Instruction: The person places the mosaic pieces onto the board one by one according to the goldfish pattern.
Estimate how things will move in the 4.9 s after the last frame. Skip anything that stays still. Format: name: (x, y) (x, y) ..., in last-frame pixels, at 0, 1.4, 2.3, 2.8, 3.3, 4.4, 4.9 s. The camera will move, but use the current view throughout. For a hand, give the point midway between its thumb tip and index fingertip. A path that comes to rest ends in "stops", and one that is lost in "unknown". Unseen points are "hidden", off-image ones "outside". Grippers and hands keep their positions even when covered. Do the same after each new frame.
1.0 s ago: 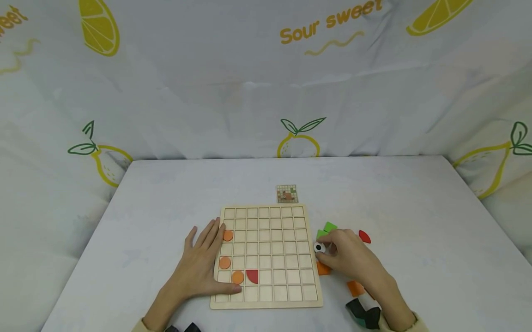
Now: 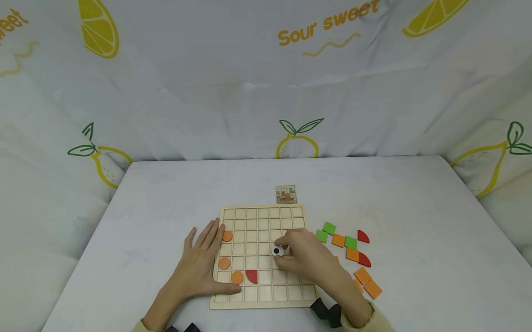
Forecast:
white round eye piece with black dot: (278, 250) (250, 263) stops
right hand: (281, 254) (253, 268) (254, 267) (255, 265) (271, 258) (325, 274) (325, 274)

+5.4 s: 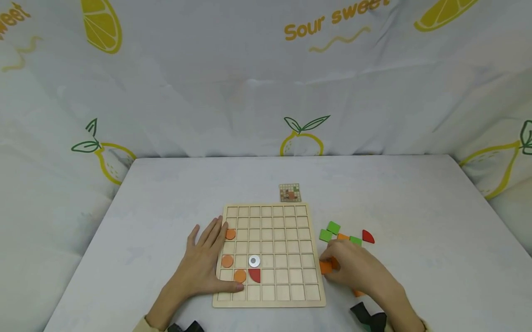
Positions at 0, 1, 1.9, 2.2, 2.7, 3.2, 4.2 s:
orange square tile: (326, 267) (313, 258) (277, 251) (268, 251) (256, 247) stops
right hand: (332, 272) (320, 263) (282, 254) (272, 254) (260, 251) stops

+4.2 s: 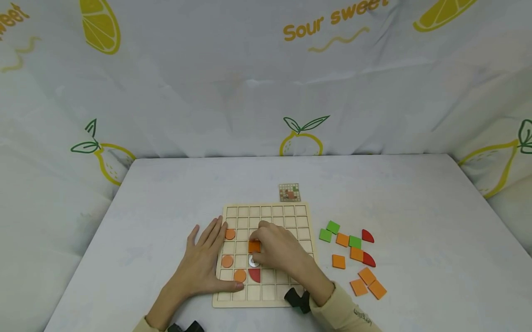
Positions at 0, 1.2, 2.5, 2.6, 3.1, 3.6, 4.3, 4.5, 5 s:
right hand: (260, 250) (261, 248) (340, 235) (346, 236) (368, 243) (371, 244) (377, 243) (379, 243) (372, 243)

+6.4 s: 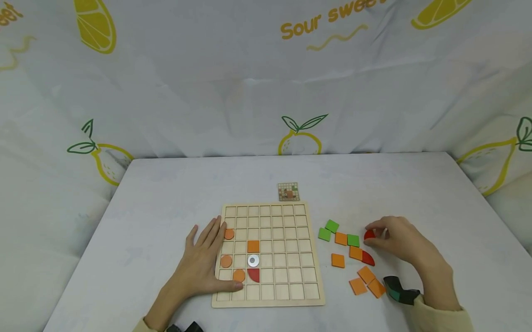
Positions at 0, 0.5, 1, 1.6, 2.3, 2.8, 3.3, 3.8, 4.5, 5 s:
red quarter-circle tile: (369, 234) (368, 236) (362, 230) (337, 223) (306, 224) (288, 225) (265, 229) (252, 231) stops
right hand: (373, 241) (374, 242) (366, 237) (343, 229) (310, 230) (294, 231) (272, 234) (258, 236) stops

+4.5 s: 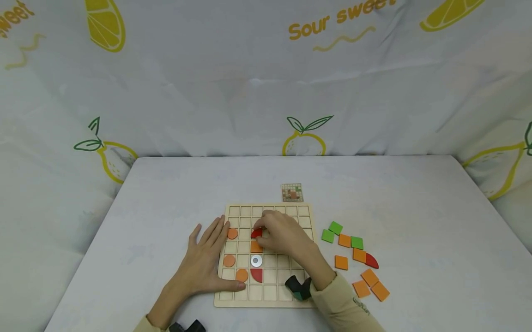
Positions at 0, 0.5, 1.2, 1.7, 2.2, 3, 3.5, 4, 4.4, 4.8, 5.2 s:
orange square tile: (341, 262) (341, 262) (341, 262) (341, 262) (341, 262) (341, 262) (341, 262) (341, 262) (341, 260) (333, 255) (322, 246)
right hand: (262, 236) (263, 236) (263, 235) (266, 233) (299, 241) (340, 259) (346, 265) (346, 269) (345, 267) (337, 259) (323, 252)

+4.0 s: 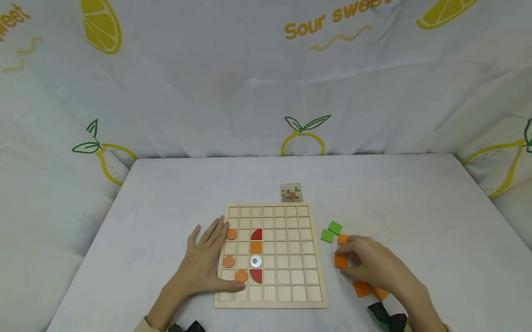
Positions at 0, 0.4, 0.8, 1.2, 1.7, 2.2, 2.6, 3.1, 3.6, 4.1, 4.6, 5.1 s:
orange square tile: (341, 262) (340, 260) (332, 255) (321, 246) (307, 240) (289, 239) (275, 244) (270, 246) stops
right hand: (345, 269) (344, 266) (336, 259) (322, 252) (310, 245) (293, 244) (280, 247) (275, 250) stops

